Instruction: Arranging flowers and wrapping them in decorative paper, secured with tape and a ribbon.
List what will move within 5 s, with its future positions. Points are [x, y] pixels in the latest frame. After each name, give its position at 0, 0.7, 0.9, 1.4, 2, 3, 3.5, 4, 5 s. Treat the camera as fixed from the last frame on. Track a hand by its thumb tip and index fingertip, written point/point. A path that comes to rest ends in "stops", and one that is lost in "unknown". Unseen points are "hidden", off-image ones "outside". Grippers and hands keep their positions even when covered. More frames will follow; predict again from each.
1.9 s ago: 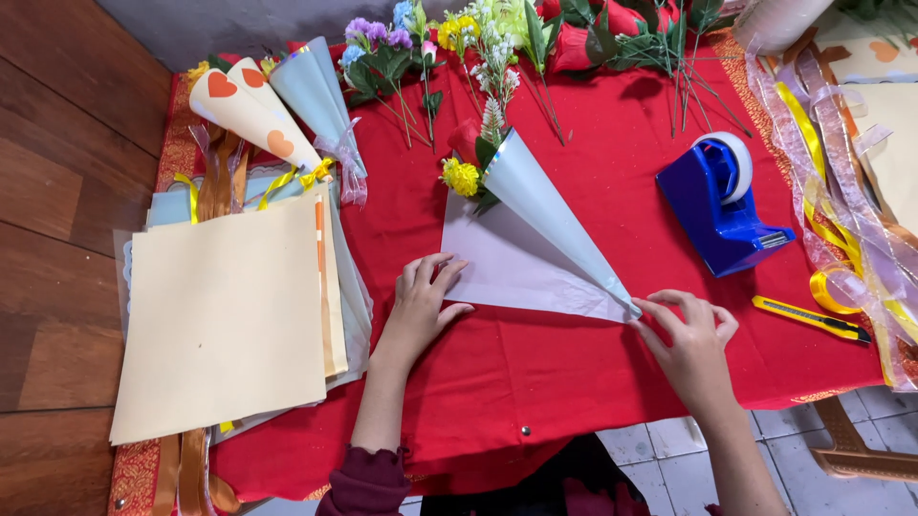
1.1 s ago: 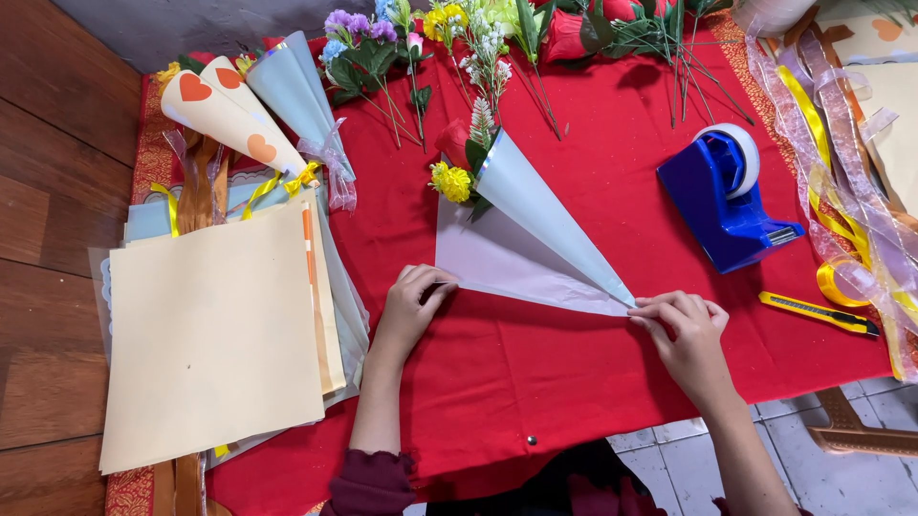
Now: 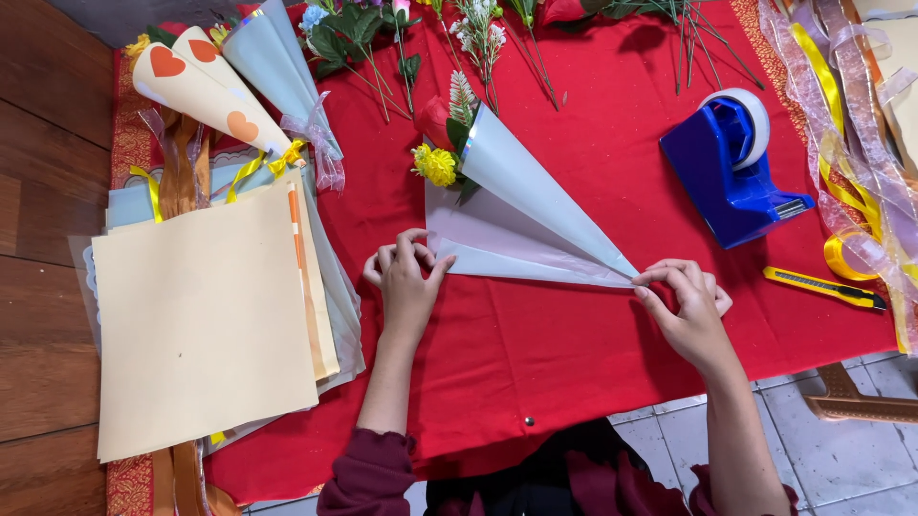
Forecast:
right hand: [636, 293]/[635, 283] [633, 276]/[637, 272] [633, 283]/[621, 263] [501, 323]/[458, 278] [609, 338]/[570, 287] [640, 287]/[644, 285] [636, 285]/[646, 291] [591, 313]/[579, 300] [627, 311]/[607, 293]

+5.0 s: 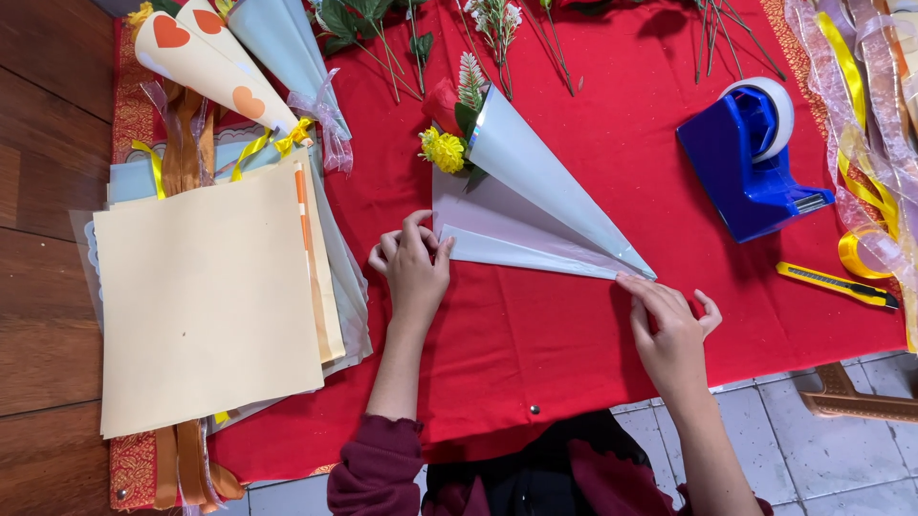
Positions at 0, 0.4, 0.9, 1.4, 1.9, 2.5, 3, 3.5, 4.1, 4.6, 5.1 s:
left hand: [450, 241]/[431, 218] [450, 244]/[455, 241] [447, 245]/[457, 239] [440, 245]/[455, 237] [455, 250]/[454, 239] [450, 258]/[453, 236] [436, 264]/[453, 240] [443, 248]/[451, 235] [444, 251]/[448, 233] [436, 250]/[448, 241] [474, 192]/[459, 183]
right hand: [637, 301]/[617, 282] [659, 307]/[629, 286] [690, 310]/[667, 286] [675, 304]/[645, 287] [638, 300]/[650, 286] [648, 284]/[652, 285] [650, 283]/[651, 283] [618, 281]/[619, 272] [610, 274]/[608, 269] [612, 273]/[611, 269] [617, 268]/[615, 258]

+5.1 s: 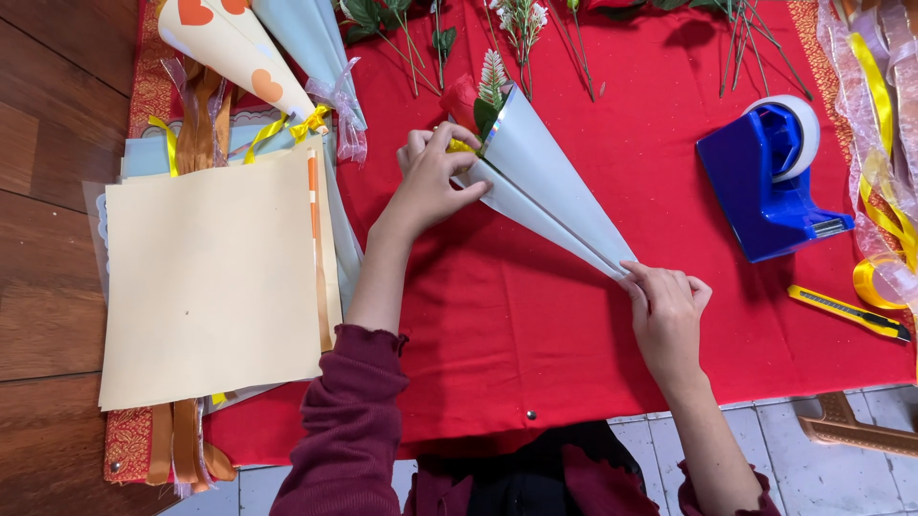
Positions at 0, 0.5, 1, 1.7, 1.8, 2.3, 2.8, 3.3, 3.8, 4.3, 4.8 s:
flower bouquet in light blue wrapping paper: [531, 179] [542, 178] [542, 189] [547, 192] [546, 194] [544, 203] [546, 203] [547, 201] [532, 203] [502, 214] [496, 214]
left hand: [487, 191]/[472, 181] [519, 146]/[507, 137] [517, 156]/[501, 144] [526, 149]/[500, 139] [527, 151]/[501, 145] [524, 157]/[508, 155] [530, 156]/[510, 157] [528, 152]/[493, 141] [485, 168]/[472, 163] [563, 355]/[572, 344] [548, 351]/[555, 340]
right hand: [626, 278]/[624, 268] [632, 279]/[635, 269] [635, 277]/[647, 248] [637, 284]/[634, 264] [634, 286]/[632, 267] [629, 309]/[635, 279] [632, 298]/[634, 283] [635, 303]/[639, 287] [613, 316]/[617, 302] [556, 336]/[563, 327] [541, 337]/[543, 335]

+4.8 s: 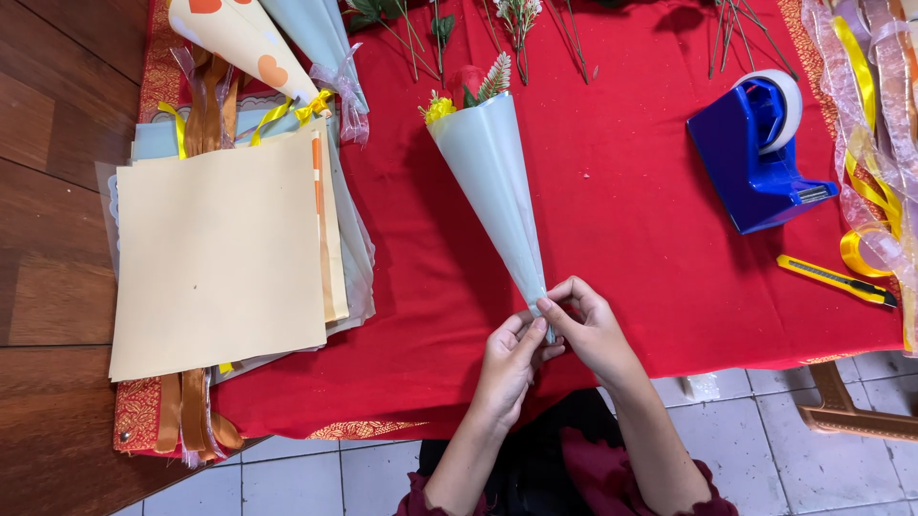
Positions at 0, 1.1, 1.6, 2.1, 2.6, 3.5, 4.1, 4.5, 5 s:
left hand: [545, 317]/[552, 309] [551, 322]/[553, 322] [547, 321]/[552, 322] [553, 325]/[554, 323] [556, 326]/[556, 326] [557, 326]/[555, 327] [556, 327]/[557, 326] [557, 327]/[553, 329] [561, 328]/[558, 320]
right hand: [538, 304]/[540, 304] [497, 194]/[512, 203] [508, 183]/[519, 193] [678, 155]/[680, 150] [805, 168]/[807, 180] [827, 198]/[830, 209] [819, 216]/[821, 222] [798, 257]/[806, 222] [570, 317]/[567, 313]

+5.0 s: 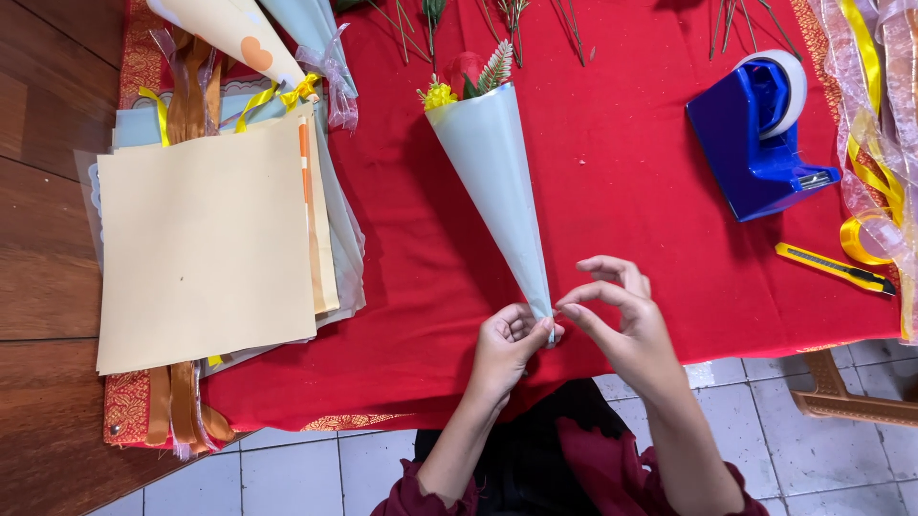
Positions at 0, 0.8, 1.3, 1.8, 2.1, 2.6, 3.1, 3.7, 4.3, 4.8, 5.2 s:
flower bouquet in light blue wrapping paper: [492, 179] [490, 180] [490, 178] [491, 176] [491, 180] [492, 180] [492, 182] [489, 184] [497, 190] [503, 185] [503, 196]
left hand: [556, 319]/[552, 311] [557, 319]/[554, 310] [557, 318]/[555, 311] [556, 318]/[556, 312] [561, 321]/[553, 305] [561, 324]/[554, 307] [562, 330]/[553, 308] [572, 348]/[558, 310] [574, 337]/[564, 316] [574, 321]/[562, 302] [570, 346]/[537, 267]
right hand: [564, 309]/[562, 305] [546, 309]/[548, 307] [545, 307]/[552, 303] [550, 308]/[585, 272] [560, 313]/[566, 309] [558, 310]/[559, 307] [553, 316]/[556, 307] [555, 322]/[559, 324] [550, 317]/[553, 322] [634, 274]/[608, 277] [608, 256]/[587, 247]

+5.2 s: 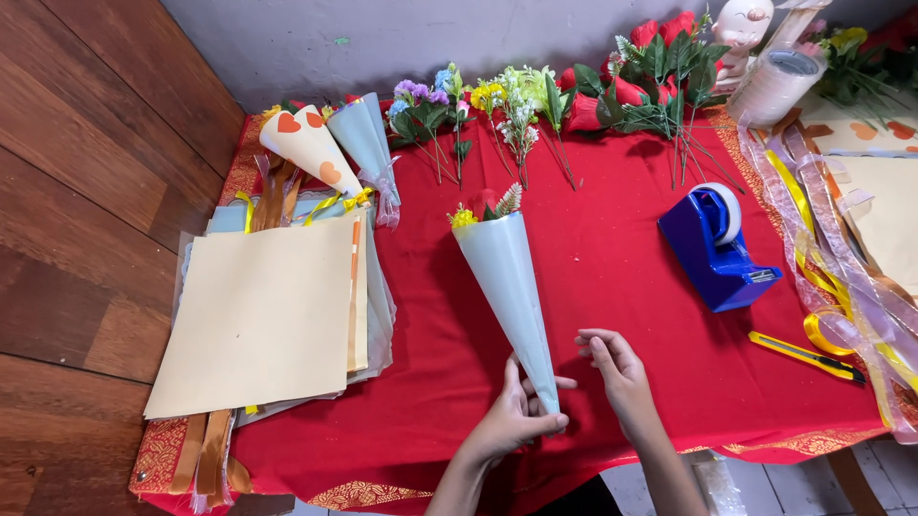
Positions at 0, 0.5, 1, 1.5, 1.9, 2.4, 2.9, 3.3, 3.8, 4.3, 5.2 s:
flower bouquet in light blue wrapping paper: [509, 288] [512, 235] [492, 172] [542, 190] [545, 167] [561, 186] [553, 189] [562, 187] [545, 162] [534, 195] [514, 256]
left hand: [566, 416]/[537, 349] [560, 383]/[534, 329] [516, 278]/[525, 281] [524, 296]/[532, 297] [526, 290]/[534, 292] [524, 291]/[532, 298] [528, 298]/[534, 293] [533, 302]/[539, 299] [542, 310]/[549, 311] [546, 346]/[544, 370] [534, 382]/[530, 421]
right hand: [596, 341]/[580, 335] [540, 208]/[535, 189] [567, 181]/[590, 111] [543, 19]/[516, 15] outside/[602, 12] [723, 85]/[732, 60] [551, 242]/[568, 215] [556, 233]/[612, 152] [553, 180]/[569, 124] [548, 174]/[553, 153] [522, 230]/[526, 222]

